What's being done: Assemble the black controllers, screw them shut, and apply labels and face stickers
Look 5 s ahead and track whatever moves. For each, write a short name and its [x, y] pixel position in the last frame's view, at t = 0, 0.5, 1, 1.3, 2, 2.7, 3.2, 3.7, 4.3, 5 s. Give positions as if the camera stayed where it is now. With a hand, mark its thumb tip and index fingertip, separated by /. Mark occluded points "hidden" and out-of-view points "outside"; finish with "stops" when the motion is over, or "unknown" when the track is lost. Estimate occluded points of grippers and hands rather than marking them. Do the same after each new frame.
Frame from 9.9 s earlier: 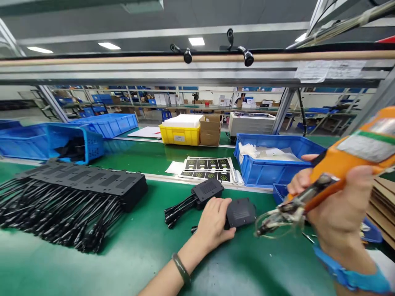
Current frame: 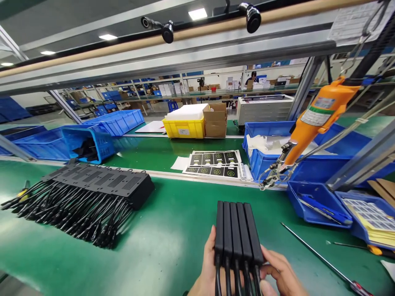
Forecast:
black controller with cables: [220, 229] [227, 234] [235, 239] [210, 229] [178, 218] [178, 229] [174, 235] [175, 231] stops
black controller with cables: [228, 229] [238, 235] [247, 241] [226, 232] [201, 229] [197, 232] [193, 243] [200, 241] stops
black controller with cables: [236, 230] [251, 241] [266, 251] [248, 243] [225, 237] [222, 241] stops
black controller with cables: [244, 231] [269, 249] [297, 268] [289, 266] [257, 247] [242, 251] [244, 248] [260, 256] stops
black controller with cables: [253, 233] [268, 243] [281, 252] [298, 254] [289, 252] [271, 255] [274, 251] [313, 275] stops
white sheet of small labels: [246, 172] [246, 172] [246, 172] [246, 172] [246, 172] [246, 172] [246, 172] [243, 172] [238, 216] [252, 258]

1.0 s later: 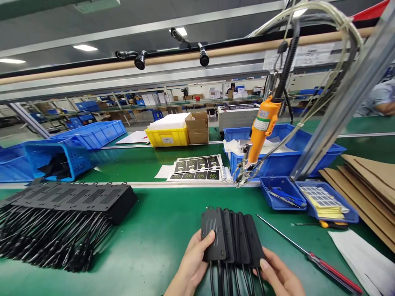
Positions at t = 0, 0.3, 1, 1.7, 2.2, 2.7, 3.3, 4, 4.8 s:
black controller with cables: [213, 234] [191, 229] [162, 226] [162, 237] [159, 242] [158, 237] stops
black controller with cables: [226, 236] [208, 232] [185, 233] [180, 235] [176, 243] [179, 237] stops
black controller with cables: [235, 238] [222, 235] [204, 234] [201, 237] stops
black controller with cables: [244, 238] [240, 238] [222, 232] [213, 239] [218, 237] [225, 238] stops
black controller with cables: [254, 240] [269, 240] [260, 239] [239, 240] [237, 234] [246, 236] stops
white sheet of small labels: [226, 173] [226, 173] [226, 173] [226, 173] [226, 173] [223, 174] [216, 213] [226, 247] [214, 272]
left hand: [217, 231]/[217, 228] [197, 226]/[196, 222] [163, 222]/[163, 204] [181, 275]/[185, 219] [181, 283]/[186, 219] [224, 175]/[221, 170] [217, 208]/[212, 202] [219, 238]/[214, 232] [234, 253]/[227, 257]
right hand: [265, 255]/[257, 247] [287, 254]/[278, 240] [203, 284]/[203, 238] [240, 264]/[231, 233] [238, 263]/[229, 233] [255, 230]/[251, 220] [237, 241]/[225, 222] [226, 234]/[223, 225] [234, 262]/[234, 274]

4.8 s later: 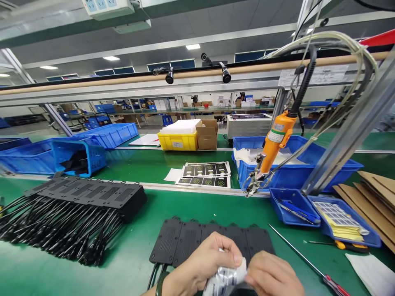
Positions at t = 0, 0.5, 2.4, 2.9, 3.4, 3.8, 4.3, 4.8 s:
white sheet of small labels: [226, 280] [225, 245] outside outside outside outside outside outside
left hand: [247, 261]/[239, 265] [223, 214]/[219, 224] [245, 292]/[244, 290] outside outside/[243, 281] outside/[234, 276] outside/[234, 276] outside/[241, 279]
right hand: [247, 271]/[246, 284] [386, 193]/[338, 170] unknown

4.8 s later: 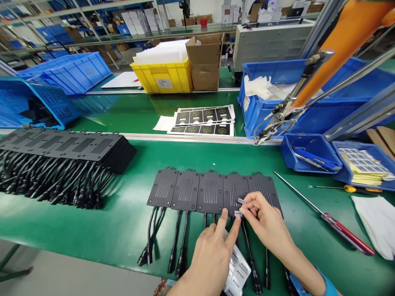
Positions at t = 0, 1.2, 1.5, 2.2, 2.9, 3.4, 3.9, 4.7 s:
white sheet of small labels: [236, 271] [244, 286] [244, 287] [245, 288] [235, 255] [208, 259] [202, 255] [198, 258]
small silver label: [241, 201] [269, 214] [267, 215] stops
left hand: [216, 241]/[237, 217] [237, 243]/[255, 213] [236, 246]/[256, 213] [241, 245]/[262, 215] [221, 249]/[224, 228] [199, 254]/[203, 253] [191, 246]/[196, 247] [191, 244]/[195, 245]
right hand: [243, 207]/[245, 204] [273, 207]/[274, 218] [271, 208]/[273, 219] [273, 208]/[271, 208] [239, 258]/[240, 252] [223, 248]/[229, 260] [220, 240]/[219, 248] [213, 241]/[205, 223]

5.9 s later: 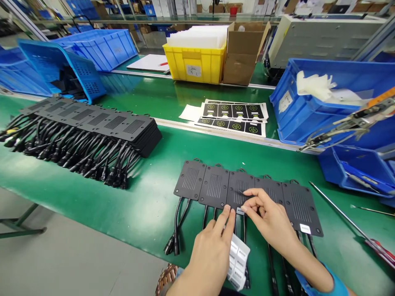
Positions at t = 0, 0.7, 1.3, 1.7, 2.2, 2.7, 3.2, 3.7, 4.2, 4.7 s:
white sheet of small labels: [238, 261] [239, 263] [228, 261] [211, 257] [212, 257] [214, 258] [209, 253] [203, 243] [182, 241] [190, 241]
left hand: [213, 240]/[232, 211] [217, 237]/[238, 213] [209, 228]/[221, 204] [193, 232]/[207, 205] [194, 234]/[207, 206] [193, 236]/[211, 206] [194, 228]/[204, 203] [187, 227]/[190, 220] [169, 217]/[178, 201] [170, 223]/[182, 198]
right hand: [245, 205]/[244, 196] [245, 205]/[244, 195] [251, 207]/[242, 194] [218, 198]/[218, 206] [216, 196]/[216, 204] [216, 197]/[217, 205] [232, 210]/[213, 203] [205, 229]/[203, 229] [191, 200]/[193, 205] [190, 190]/[191, 196]

